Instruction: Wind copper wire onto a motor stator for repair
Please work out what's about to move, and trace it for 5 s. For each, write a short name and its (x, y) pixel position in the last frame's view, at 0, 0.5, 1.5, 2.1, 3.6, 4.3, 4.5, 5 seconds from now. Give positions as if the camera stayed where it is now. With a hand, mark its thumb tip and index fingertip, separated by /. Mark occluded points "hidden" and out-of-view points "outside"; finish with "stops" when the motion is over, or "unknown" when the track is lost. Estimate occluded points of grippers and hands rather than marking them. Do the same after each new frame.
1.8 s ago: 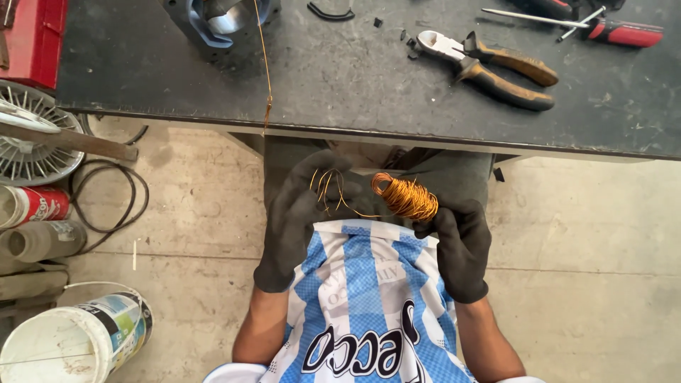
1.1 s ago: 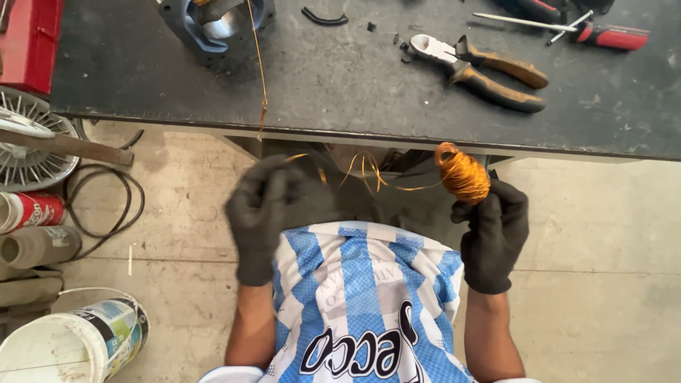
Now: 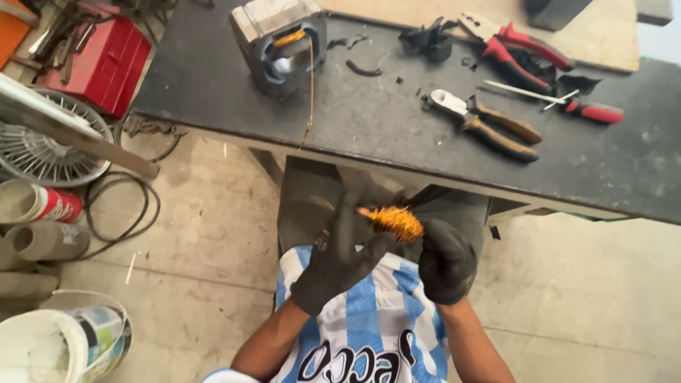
wound copper wire bundle: (395, 222) (375, 237) (387, 219) (385, 244) (411, 256) (398, 237) (391, 286) (408, 226)
left hand: (400, 228)/(367, 186) (333, 204)/(348, 193) (341, 257)/(353, 243) (370, 239)/(375, 245) (377, 243)/(380, 234) (374, 262)/(373, 261) (376, 244)/(385, 242) (383, 268)/(365, 265)
right hand: (433, 227)/(426, 212) (410, 237)/(391, 226) (418, 238)/(407, 227) (391, 282)/(393, 280) (423, 263)/(407, 250) (397, 253)/(408, 232) (405, 288)/(394, 262) (407, 238)/(415, 229)

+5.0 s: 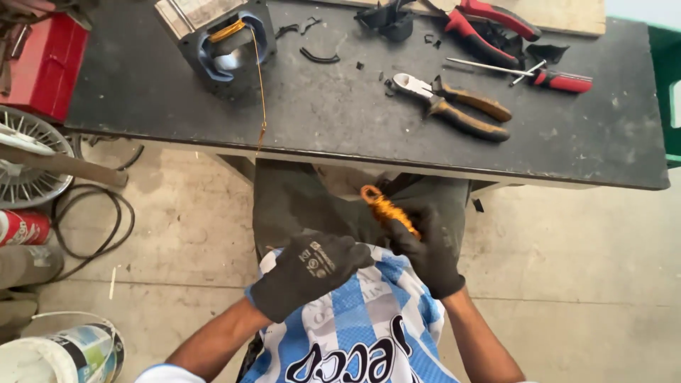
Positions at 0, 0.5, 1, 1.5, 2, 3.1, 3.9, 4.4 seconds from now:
wound copper wire bundle: (390, 212) (395, 215) (385, 261) (389, 272) (390, 250) (384, 244) (378, 253) (399, 238)
left hand: (367, 259)/(348, 257) (360, 259)/(364, 246) (348, 236)/(363, 217) (339, 226)/(345, 219) (340, 237)/(333, 212) (351, 253)/(341, 237) (355, 235)/(363, 231) (366, 245)/(363, 236)
right hand: (390, 225)/(398, 214) (402, 225)/(403, 207) (398, 277)/(399, 240) (400, 294)/(408, 257) (392, 276)/(416, 246) (389, 270)/(408, 244) (395, 266)/(381, 237) (393, 240)/(383, 228)

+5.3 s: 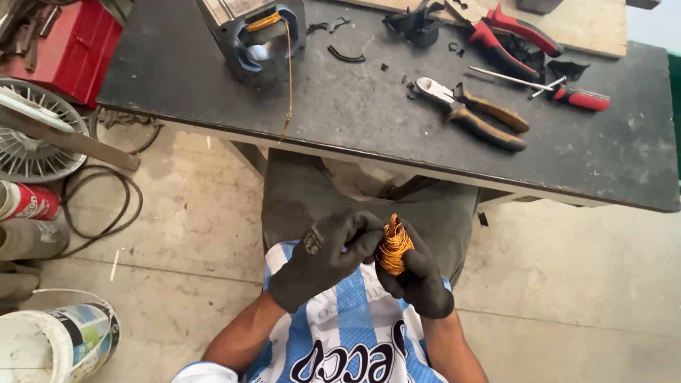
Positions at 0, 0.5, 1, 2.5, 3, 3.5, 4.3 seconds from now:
left hand: (380, 236)/(379, 241) (374, 242)/(356, 242) (362, 244)/(353, 255) (366, 240)/(363, 238) (354, 247)/(360, 241) (362, 252)/(360, 232) (370, 248)/(377, 218)
right hand: (413, 254)/(387, 222) (390, 260)/(390, 228) (374, 247)/(393, 217) (377, 262)/(398, 228) (375, 267)/(384, 230) (375, 274)/(380, 234) (382, 267)/(399, 237)

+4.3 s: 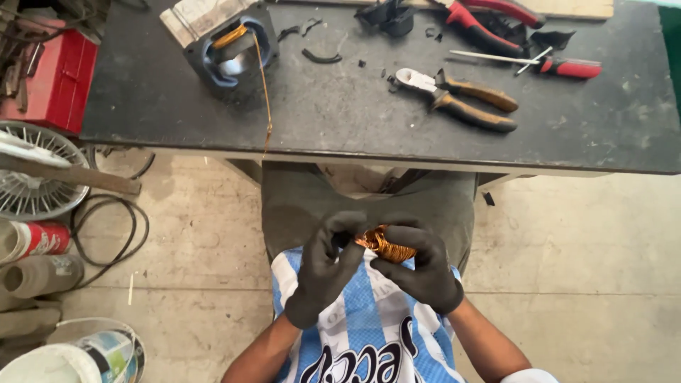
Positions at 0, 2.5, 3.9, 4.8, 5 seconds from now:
copper wire strand of the stator coil: (265, 94) (268, 75) (280, 66) stops
left hand: (359, 250)/(362, 219) (281, 152)/(286, 119) (297, 135)/(293, 122) (302, 136)/(295, 138) (309, 137)/(300, 124)
right hand: (375, 267)/(389, 235) (493, 31)/(476, 8) (316, 118)/(316, 128) (315, 127)/(307, 132) (318, 123)/(307, 130)

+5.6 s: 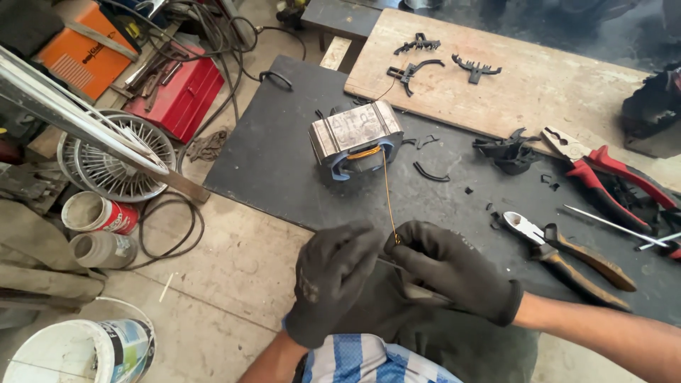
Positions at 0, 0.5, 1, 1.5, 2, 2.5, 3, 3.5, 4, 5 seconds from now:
copper wire strand of the stator coil: (388, 198) (389, 197) (391, 200) (384, 198) (385, 197) (380, 196) (387, 192) (388, 190) (395, 181) (394, 167)
left hand: (375, 254)/(375, 234) (380, 258)/(394, 235) (391, 246)/(398, 232) (385, 250)/(377, 245) (387, 254)/(374, 246) (382, 253)/(380, 226) (381, 247)/(381, 222) (385, 242)/(381, 244) (388, 260)/(380, 232) (344, 221)/(345, 211)
right hand: (397, 254)/(395, 262) (403, 259)/(402, 275) (413, 270)/(418, 259) (404, 245)/(399, 221) (392, 233)/(380, 237) (390, 237)/(383, 243) (391, 232)/(381, 231) (390, 228)/(383, 229) (400, 228)/(386, 224) (404, 189)/(406, 179)

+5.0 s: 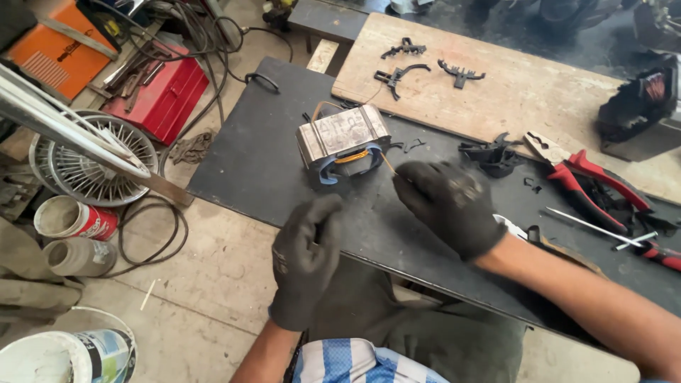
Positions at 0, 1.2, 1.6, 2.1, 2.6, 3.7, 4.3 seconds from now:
copper wire strand of the stator coil: (387, 164) (366, 180) (365, 216) (390, 243) (362, 290) (345, 286) (329, 279)
left hand: (339, 214)/(340, 204) (302, 110)/(330, 106) (291, 97)/(314, 100) (338, 238)/(336, 202) outside outside/(402, 381) (365, 378)/(367, 370)
right hand: (398, 185)/(399, 175) (371, 202)/(380, 192) (383, 252)/(404, 252) outside/(425, 368) outside outside/(405, 382) outside/(376, 381)

